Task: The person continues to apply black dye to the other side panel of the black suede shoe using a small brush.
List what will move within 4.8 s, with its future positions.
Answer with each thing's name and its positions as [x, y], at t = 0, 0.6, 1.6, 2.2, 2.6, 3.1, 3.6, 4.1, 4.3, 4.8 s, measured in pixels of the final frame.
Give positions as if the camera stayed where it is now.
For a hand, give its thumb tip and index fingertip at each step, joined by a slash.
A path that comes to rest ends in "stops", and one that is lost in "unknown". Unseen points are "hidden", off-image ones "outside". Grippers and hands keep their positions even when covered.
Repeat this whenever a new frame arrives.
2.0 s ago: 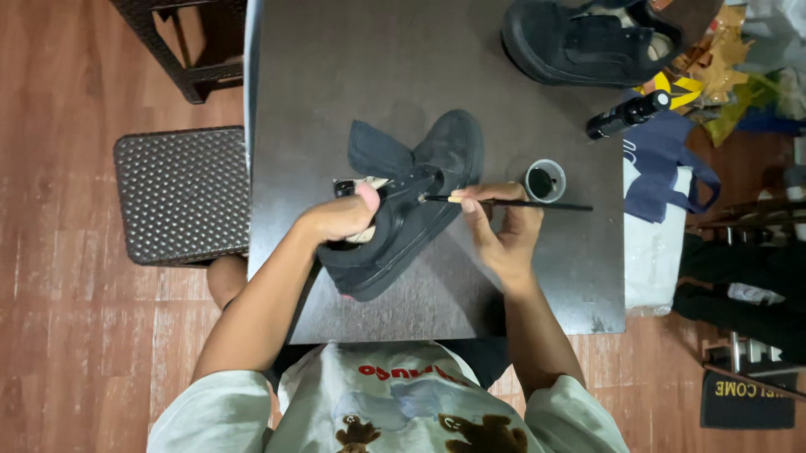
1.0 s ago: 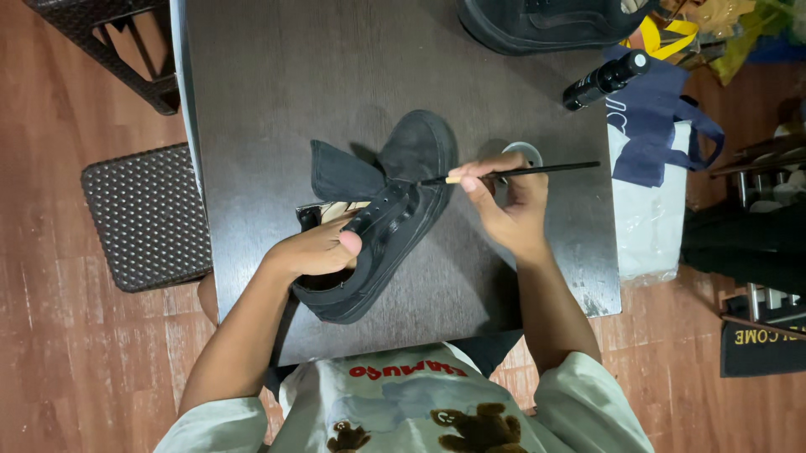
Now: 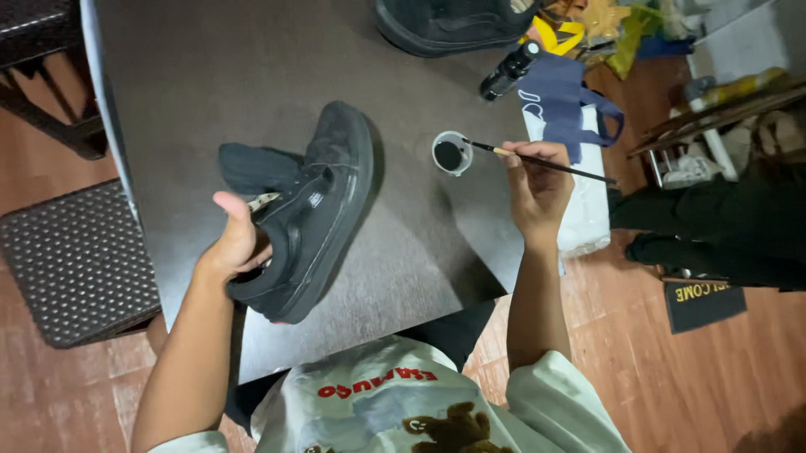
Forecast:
black suede shoe: [309, 216] [316, 215] [334, 221] stops
thin black paintbrush: [539, 161] [508, 151] [463, 222] [440, 218] [446, 223] [438, 225] [436, 237] [440, 227] [439, 236] [444, 225]
left hand: [227, 212]/[303, 234] [253, 185]/[295, 230] [310, 236]/[337, 240] [299, 243]/[333, 235] [292, 239]/[329, 242] [295, 239]/[328, 242] [299, 234]/[333, 232] [299, 238]/[330, 234] [300, 232]/[333, 230] [307, 240]/[329, 242]
right hand: [510, 152]/[523, 152] [477, 151]/[485, 151] [427, 209]/[439, 216] [404, 204]/[413, 211] [406, 207]/[415, 214] [401, 210]/[408, 217] [398, 222]/[407, 230] [404, 215]/[411, 223] [400, 225]/[406, 231] [405, 213]/[410, 220]

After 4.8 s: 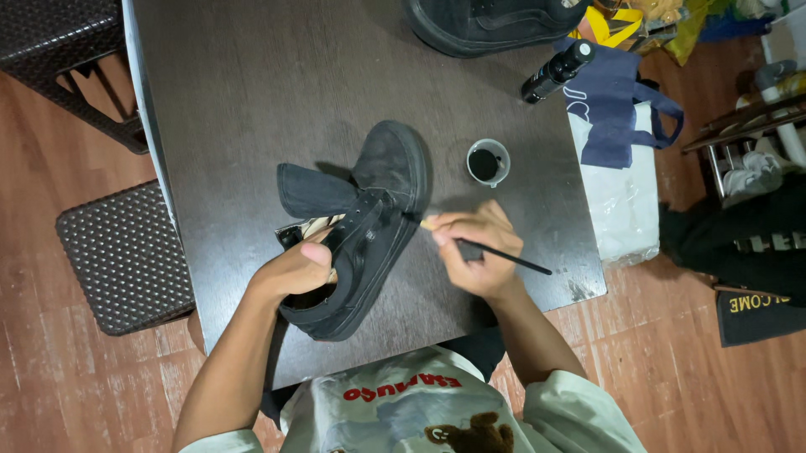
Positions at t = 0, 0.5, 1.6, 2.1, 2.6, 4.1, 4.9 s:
thin black paintbrush: [477, 245] [482, 227] [466, 265] [465, 255] [470, 241] [544, 151] [488, 222]
left hand: [336, 248]/[358, 249] [321, 247]/[353, 246] [325, 243]/[360, 233] [328, 240]/[364, 228] [326, 242]/[361, 229] [323, 227]/[360, 225] [346, 245]/[367, 232]
right hand: [436, 232]/[441, 239] [441, 210]/[447, 216] [424, 250]/[428, 259] [422, 242]/[426, 247] [429, 227]/[432, 235] [511, 150]/[518, 149] [442, 210]/[451, 215]

